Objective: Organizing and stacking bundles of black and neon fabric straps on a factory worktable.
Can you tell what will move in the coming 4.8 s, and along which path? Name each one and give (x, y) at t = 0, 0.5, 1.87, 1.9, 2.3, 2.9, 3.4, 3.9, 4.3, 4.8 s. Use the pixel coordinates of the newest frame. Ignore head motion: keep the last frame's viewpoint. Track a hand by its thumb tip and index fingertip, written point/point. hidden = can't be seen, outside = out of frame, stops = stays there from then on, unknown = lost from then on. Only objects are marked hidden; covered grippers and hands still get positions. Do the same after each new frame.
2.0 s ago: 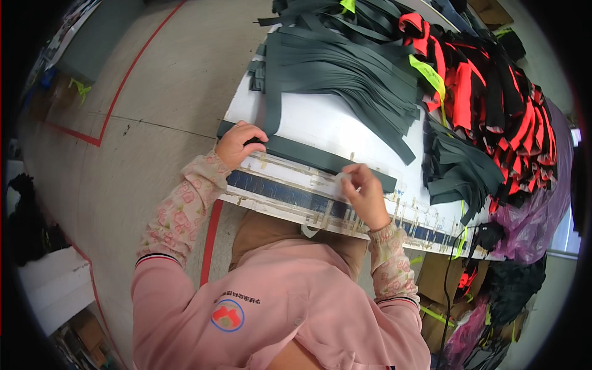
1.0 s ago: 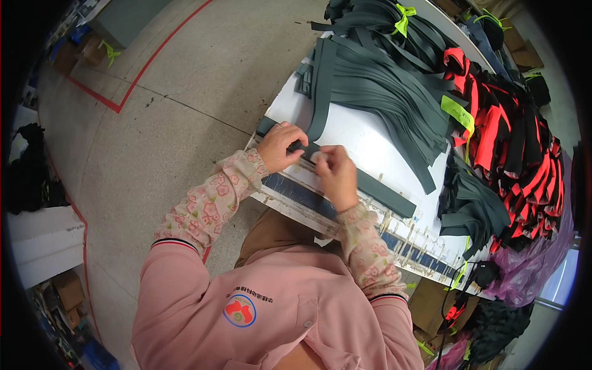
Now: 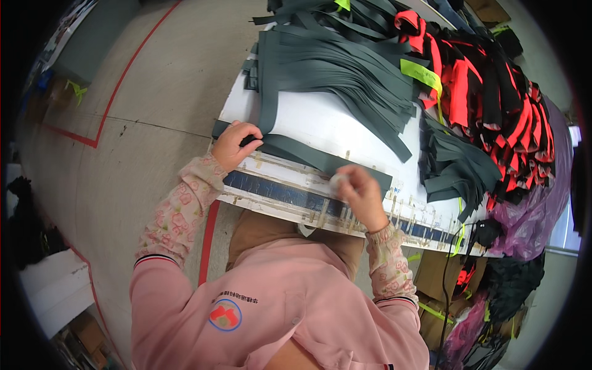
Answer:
bundle of dark green straps: (289, 149) (277, 146) (292, 151) (292, 151) (284, 149) (265, 141) (275, 145) (263, 141) (280, 148) (292, 150)
white tailor's chalk: (337, 181) (294, 168) (353, 174) (354, 173) (329, 162) (271, 147) (317, 162) (271, 146) (342, 161) (353, 176)
right hand: (339, 181)/(340, 170) (293, 175)/(295, 141) (356, 177)/(359, 171) (356, 177)/(358, 171) (334, 164)/(335, 159) (275, 147)/(278, 139) (322, 164)/(335, 132) (272, 147)/(275, 141) (346, 160)/(347, 156) (356, 177)/(358, 172)

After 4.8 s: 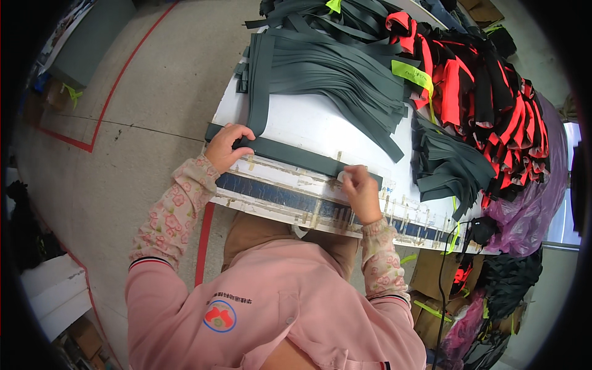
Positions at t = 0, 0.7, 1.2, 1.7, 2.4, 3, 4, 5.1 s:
bundle of dark green straps: (282, 152) (261, 148) (261, 146) (278, 153) (272, 151) (255, 143) (272, 151) (267, 149)
white tailor's chalk: (343, 177) (271, 152) (269, 152) (343, 174) (332, 143) (260, 151) (332, 175) (319, 159)
right hand: (346, 177)/(348, 172) (273, 155)/(275, 146) (272, 150)/(274, 146) (347, 176)/(350, 171) (334, 150)/(352, 118) (264, 151)/(267, 146) (335, 173)/(335, 164) (322, 157)/(325, 153)

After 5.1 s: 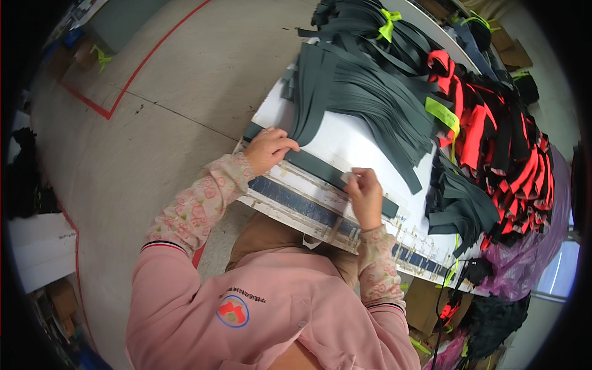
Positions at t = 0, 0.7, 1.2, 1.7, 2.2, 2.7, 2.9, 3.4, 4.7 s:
white tailor's chalk: (348, 178) (372, 195) (337, 160) (294, 160) (366, 196) (371, 195) (333, 213) (326, 167) (315, 170)
right hand: (351, 177)/(354, 174) (374, 196)/(377, 194) (339, 163)/(345, 147) (298, 161)/(301, 155) (370, 197)/(373, 194) (376, 196)/(376, 194) (343, 210)/(341, 196) (330, 170)/(329, 167) (320, 168)/(321, 165)

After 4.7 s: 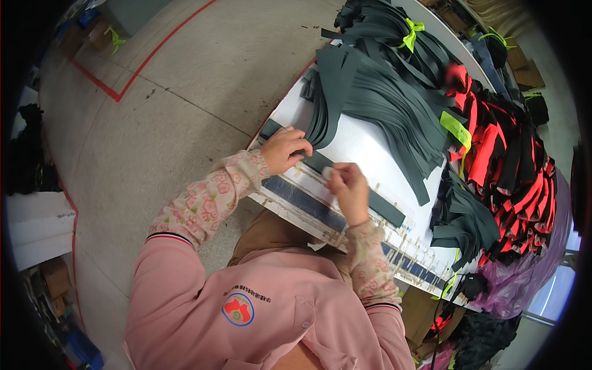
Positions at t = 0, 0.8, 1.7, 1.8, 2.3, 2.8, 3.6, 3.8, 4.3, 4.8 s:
white tailor's chalk: (328, 173) (379, 206) (308, 160) (306, 163) (373, 207) (354, 210) (310, 165) (362, 190) (374, 205) (355, 173)
right hand: (334, 171)/(335, 168) (381, 206)/(382, 205) (310, 162)/(313, 159) (311, 163)/(313, 160) (377, 207)/(377, 205) (358, 210)/(355, 204) (315, 165)/(318, 162) (366, 187)/(366, 186) (380, 205)/(380, 203) (357, 173)/(372, 152)

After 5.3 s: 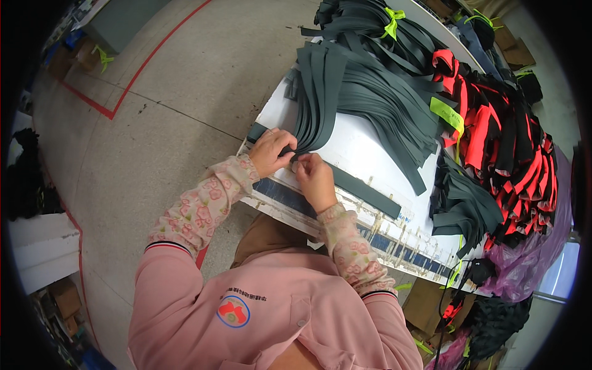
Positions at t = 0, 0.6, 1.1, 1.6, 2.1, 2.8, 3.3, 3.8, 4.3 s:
bundle of dark green straps: (300, 150) (309, 159) (304, 155) (301, 147) (307, 156) (306, 158) (306, 155) (303, 148) (308, 159)
white tailor's chalk: (296, 166) (366, 201) (347, 201) (297, 163) (358, 186) (368, 199) (336, 169) (295, 162) (371, 198)
left hand: (292, 153)/(291, 145) (287, 164)/(298, 155) (290, 155)/(291, 146) (291, 155)/(290, 144) (289, 156)/(297, 157) (287, 162)/(294, 154) (290, 153)/(293, 147) (291, 154)/(294, 148) (289, 157)/(299, 155)
right hand: (302, 163)/(305, 160) (372, 201)/(372, 199) (346, 199)/(350, 179) (300, 163)/(304, 160) (364, 184)/(363, 184) (372, 200)/(370, 198) (341, 171)/(345, 160) (299, 162)/(302, 159) (376, 197)/(375, 196)

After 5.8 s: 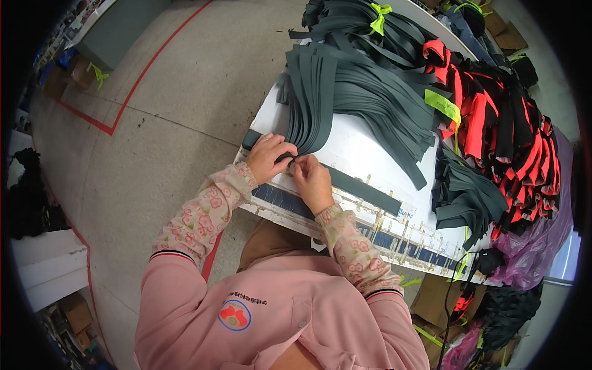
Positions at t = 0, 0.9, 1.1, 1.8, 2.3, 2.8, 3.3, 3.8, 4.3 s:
bundle of dark green straps: (302, 151) (303, 162) (302, 160) (385, 77) (545, 166) (475, 181) stops
white tailor's chalk: (292, 166) (365, 200) (366, 199) (418, 222) (408, 223) (407, 224) (414, 221) hidden hidden
left hand: (288, 159)/(293, 153) (286, 167)/(291, 159) (283, 167)/(289, 158) (352, 51)/(377, 49) (557, 177)/(563, 179) (458, 187)/(469, 183) (382, 98)/(389, 88) (360, 84)/(363, 71) (362, 80)/(360, 66)
right hand: (297, 165)/(300, 163) (370, 198)/(371, 197) (371, 198)/(370, 198) (419, 222)/(417, 218) (410, 226)/(410, 223) (408, 229)/(410, 224) (411, 224)/(416, 219) (411, 132)/(414, 124) (378, 88)/(381, 82)

